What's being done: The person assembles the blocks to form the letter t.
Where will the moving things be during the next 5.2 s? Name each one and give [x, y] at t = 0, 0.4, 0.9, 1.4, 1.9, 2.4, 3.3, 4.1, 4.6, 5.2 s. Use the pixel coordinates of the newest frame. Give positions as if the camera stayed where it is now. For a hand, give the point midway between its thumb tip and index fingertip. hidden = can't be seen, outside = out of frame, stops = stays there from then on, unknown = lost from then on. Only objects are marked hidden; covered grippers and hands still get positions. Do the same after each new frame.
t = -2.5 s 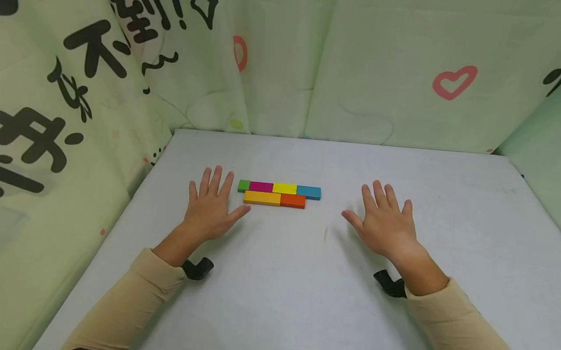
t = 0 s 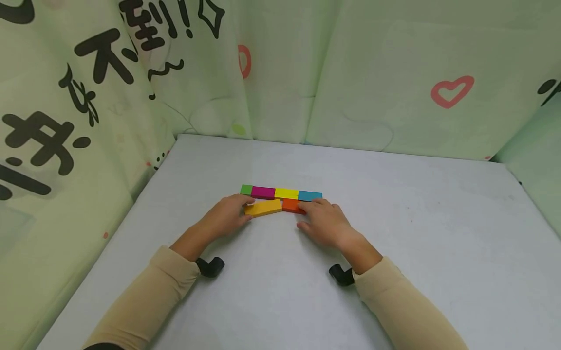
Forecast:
long amber block: [264, 208] [265, 217] [269, 218] [271, 223] [272, 230] [273, 231] [277, 234] [277, 241] stops
red-orange block: [294, 206] [293, 207] [293, 206] [293, 208] [293, 207] [293, 210] [292, 213] [291, 219] stops
left hand: [262, 210] [264, 218] [271, 225] [274, 234] [274, 239] [276, 237] [281, 242] [281, 249] stops

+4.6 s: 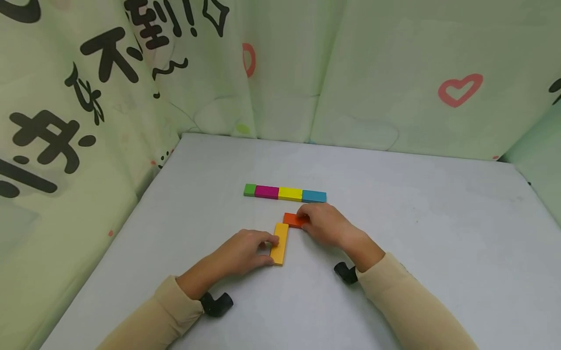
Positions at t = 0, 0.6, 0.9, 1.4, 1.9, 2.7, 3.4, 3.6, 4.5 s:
magenta block: [267, 192] [267, 192] [267, 192] [267, 192] [267, 192] [267, 192] [269, 194] [269, 194] [266, 204]
left hand: [284, 252] [284, 252] [284, 252] [284, 252] [284, 252] [276, 199] [276, 190] [276, 192] [274, 202]
right hand: [306, 221] [306, 221] [304, 220] [294, 223] stops

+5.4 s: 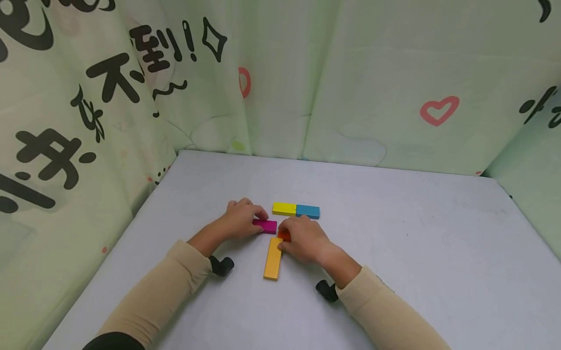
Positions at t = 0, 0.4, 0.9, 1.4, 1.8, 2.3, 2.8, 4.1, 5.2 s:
left hand: [273, 224] [275, 228] [275, 230] [275, 230] [275, 230] [274, 232] [274, 233] [279, 246] [279, 247]
right hand: [286, 238] [286, 238] [286, 238] [286, 238] [285, 238] [285, 239] [285, 241] [285, 240] [294, 227]

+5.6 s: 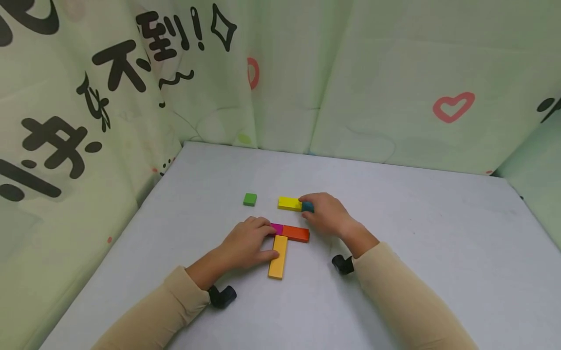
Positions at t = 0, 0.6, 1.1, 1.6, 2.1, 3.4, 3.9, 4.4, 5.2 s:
bright yellow block: [290, 204] [288, 205] [284, 209] [283, 209] [282, 208] [283, 212] stops
right hand: [307, 207] [304, 206] [300, 213] [295, 206] [291, 206] [293, 210] [294, 212] [294, 212] [302, 207]

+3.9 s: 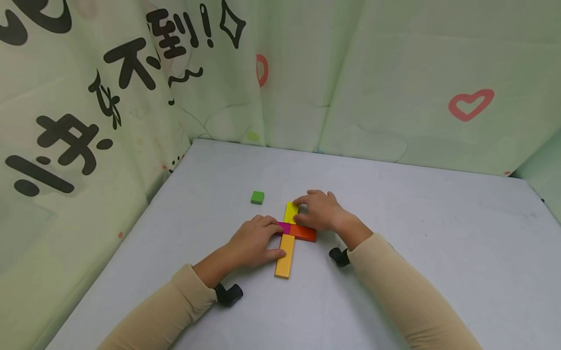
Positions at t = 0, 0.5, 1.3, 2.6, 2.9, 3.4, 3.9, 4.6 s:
blue block: [315, 206] [315, 206] [315, 206] [321, 206] [320, 207] [329, 208] stops
right hand: [302, 211] [302, 211] [310, 207] [327, 203] [326, 204] [319, 205] [306, 213] [297, 219]

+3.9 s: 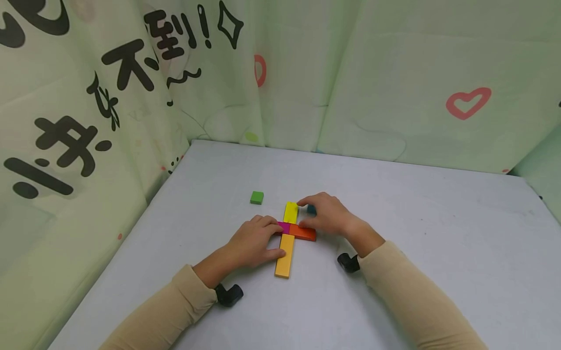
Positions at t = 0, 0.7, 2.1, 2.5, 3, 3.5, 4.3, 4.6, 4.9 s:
small green block: [257, 197] [257, 197] [257, 197] [255, 203] [252, 207] [250, 209] [272, 240] [278, 253] [282, 266]
left hand: [291, 241] [291, 241] [268, 200] [264, 203] [261, 206] [259, 209] [277, 240] [283, 253] [288, 265]
right hand: [305, 213] [296, 218] stops

